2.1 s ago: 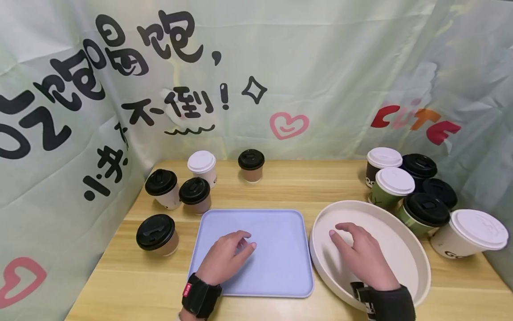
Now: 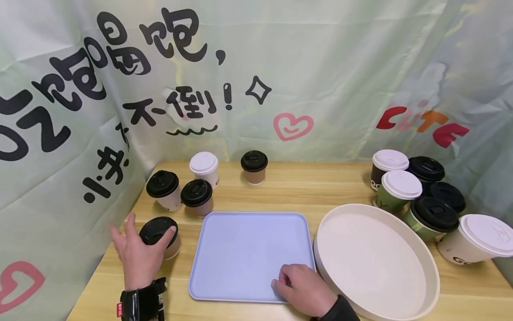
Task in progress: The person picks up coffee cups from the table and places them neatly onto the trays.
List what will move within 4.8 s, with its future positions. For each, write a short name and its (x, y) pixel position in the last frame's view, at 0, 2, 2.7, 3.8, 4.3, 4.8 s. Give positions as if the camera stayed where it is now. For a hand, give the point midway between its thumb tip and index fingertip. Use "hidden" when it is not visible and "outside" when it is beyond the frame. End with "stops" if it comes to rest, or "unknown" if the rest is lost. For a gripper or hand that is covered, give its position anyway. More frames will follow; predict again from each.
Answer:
brown paper cup with black lid: (161, 236) (193, 220) (209, 223) (214, 225) stops
left hand: (155, 222) (196, 220) (213, 222) (218, 225) stops

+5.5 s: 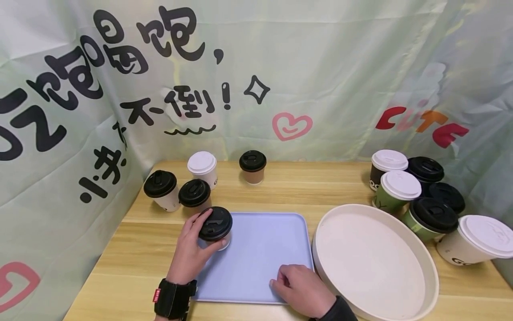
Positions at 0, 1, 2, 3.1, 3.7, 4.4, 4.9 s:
brown paper cup with black lid: (216, 228) (215, 227) (208, 220) stops
left hand: (221, 227) (220, 225) (212, 227) stops

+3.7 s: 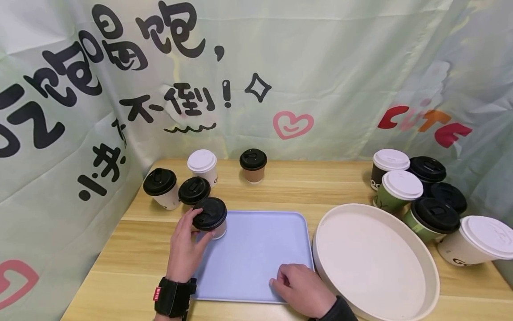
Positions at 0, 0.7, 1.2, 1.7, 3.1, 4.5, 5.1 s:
left hand: (210, 223) (210, 225) (212, 224) (212, 224) (184, 207) (162, 191) (162, 197)

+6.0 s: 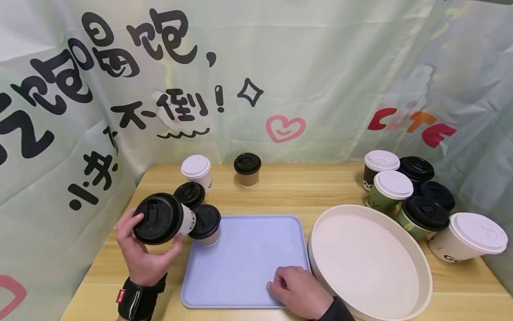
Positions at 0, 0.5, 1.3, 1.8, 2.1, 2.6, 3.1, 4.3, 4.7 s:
white paper cup with black lid: (163, 218) (181, 234) (199, 254) (200, 256) (198, 257) (197, 257) (195, 260) stops
left hand: (161, 226) (179, 240) (202, 260) (204, 260) (208, 253) (208, 256) (207, 256) (206, 255) (205, 250)

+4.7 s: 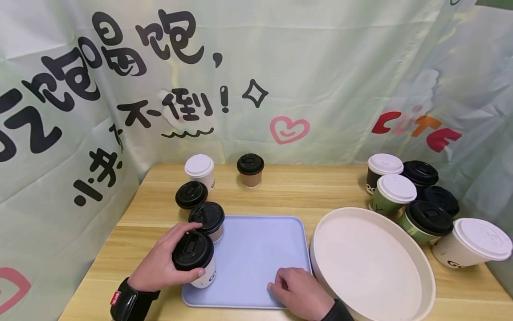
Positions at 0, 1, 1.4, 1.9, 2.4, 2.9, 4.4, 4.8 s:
left hand: (207, 249) (207, 251) (208, 251) (209, 252) (208, 254) (208, 256) stops

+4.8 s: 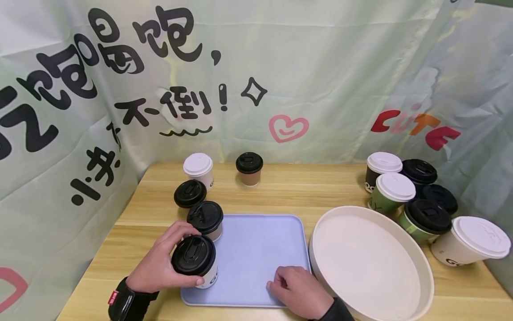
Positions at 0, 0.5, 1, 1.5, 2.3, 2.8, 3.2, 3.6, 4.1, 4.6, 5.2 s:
left hand: (206, 259) (206, 259) (205, 256) (206, 256) (201, 248) (201, 245) (202, 244) (193, 234) (161, 182) (179, 178) (190, 183)

